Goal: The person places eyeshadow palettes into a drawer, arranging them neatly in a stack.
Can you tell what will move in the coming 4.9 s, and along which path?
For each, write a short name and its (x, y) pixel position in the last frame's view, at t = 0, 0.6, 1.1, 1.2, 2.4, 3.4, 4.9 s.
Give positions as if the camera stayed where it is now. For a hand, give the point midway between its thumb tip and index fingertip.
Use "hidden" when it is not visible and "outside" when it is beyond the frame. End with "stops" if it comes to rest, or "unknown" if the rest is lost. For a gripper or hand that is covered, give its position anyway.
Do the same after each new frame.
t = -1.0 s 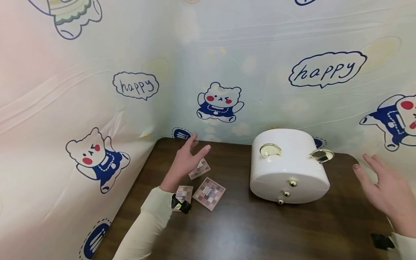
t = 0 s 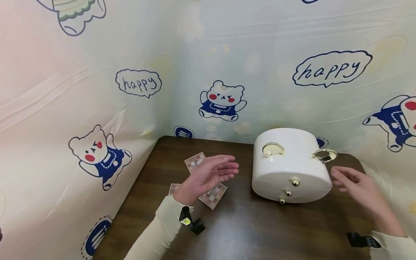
white top drawer with gold knob: (292, 181) (292, 181) (292, 181) (292, 181) (293, 181) (294, 186) (295, 196)
left hand: (226, 159) (256, 168) (278, 179) (280, 181) (290, 183) (292, 197) (292, 218)

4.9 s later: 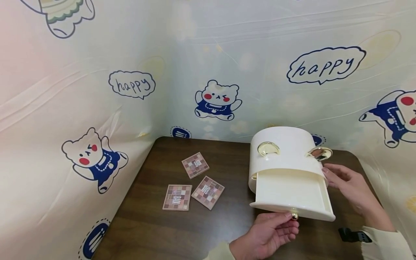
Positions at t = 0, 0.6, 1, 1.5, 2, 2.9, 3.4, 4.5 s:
left hand: (288, 218) (290, 219) (290, 224) (284, 229) (244, 217) (205, 196) (199, 199) (199, 194)

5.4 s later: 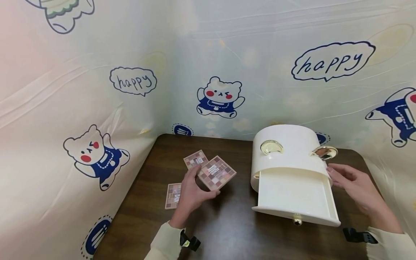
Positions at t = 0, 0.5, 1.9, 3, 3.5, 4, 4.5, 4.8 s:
pink square eyeshadow palette: (217, 174) (224, 173) (272, 185) (296, 192) (290, 193) stops
left hand: (204, 177) (209, 176) (252, 183) (281, 188) (277, 184) (258, 175) (231, 170) (217, 170)

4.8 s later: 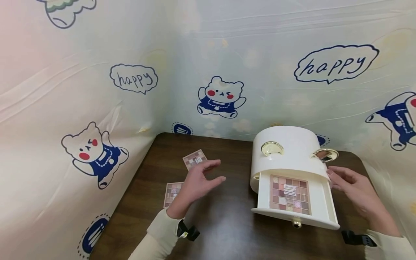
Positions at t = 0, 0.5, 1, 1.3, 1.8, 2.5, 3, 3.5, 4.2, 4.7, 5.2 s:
pink square eyeshadow palette: (174, 194) (174, 194) (174, 194) (174, 194) (174, 194) (179, 194) (178, 194) (182, 186) (191, 182) (198, 181) (203, 181)
left hand: (217, 170) (202, 172) (188, 174) (180, 179) (172, 190) (166, 195) (166, 195) (169, 187) (178, 181) (184, 179) (189, 177)

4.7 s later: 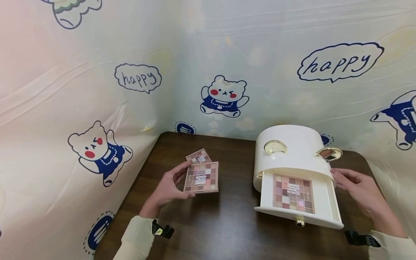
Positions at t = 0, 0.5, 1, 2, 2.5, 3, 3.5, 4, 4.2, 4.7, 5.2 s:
pink square eyeshadow palette: (202, 178) (207, 177) (216, 178) (231, 179) (239, 181) (248, 183) (260, 185) (271, 185) (275, 186) (288, 193) (299, 195)
left hand: (187, 177) (192, 176) (200, 176) (214, 176) (223, 177) (231, 179) (241, 181) (252, 179) (255, 180) (267, 185) (280, 189)

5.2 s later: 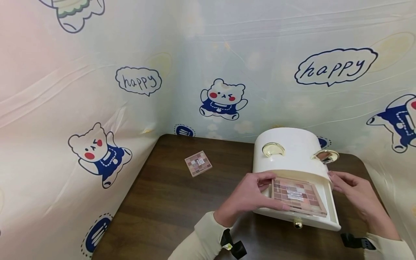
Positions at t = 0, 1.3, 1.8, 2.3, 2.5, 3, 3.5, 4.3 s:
left hand: (277, 190) (283, 189) (267, 178) (232, 161) (222, 160) (203, 156) (196, 158) (189, 163)

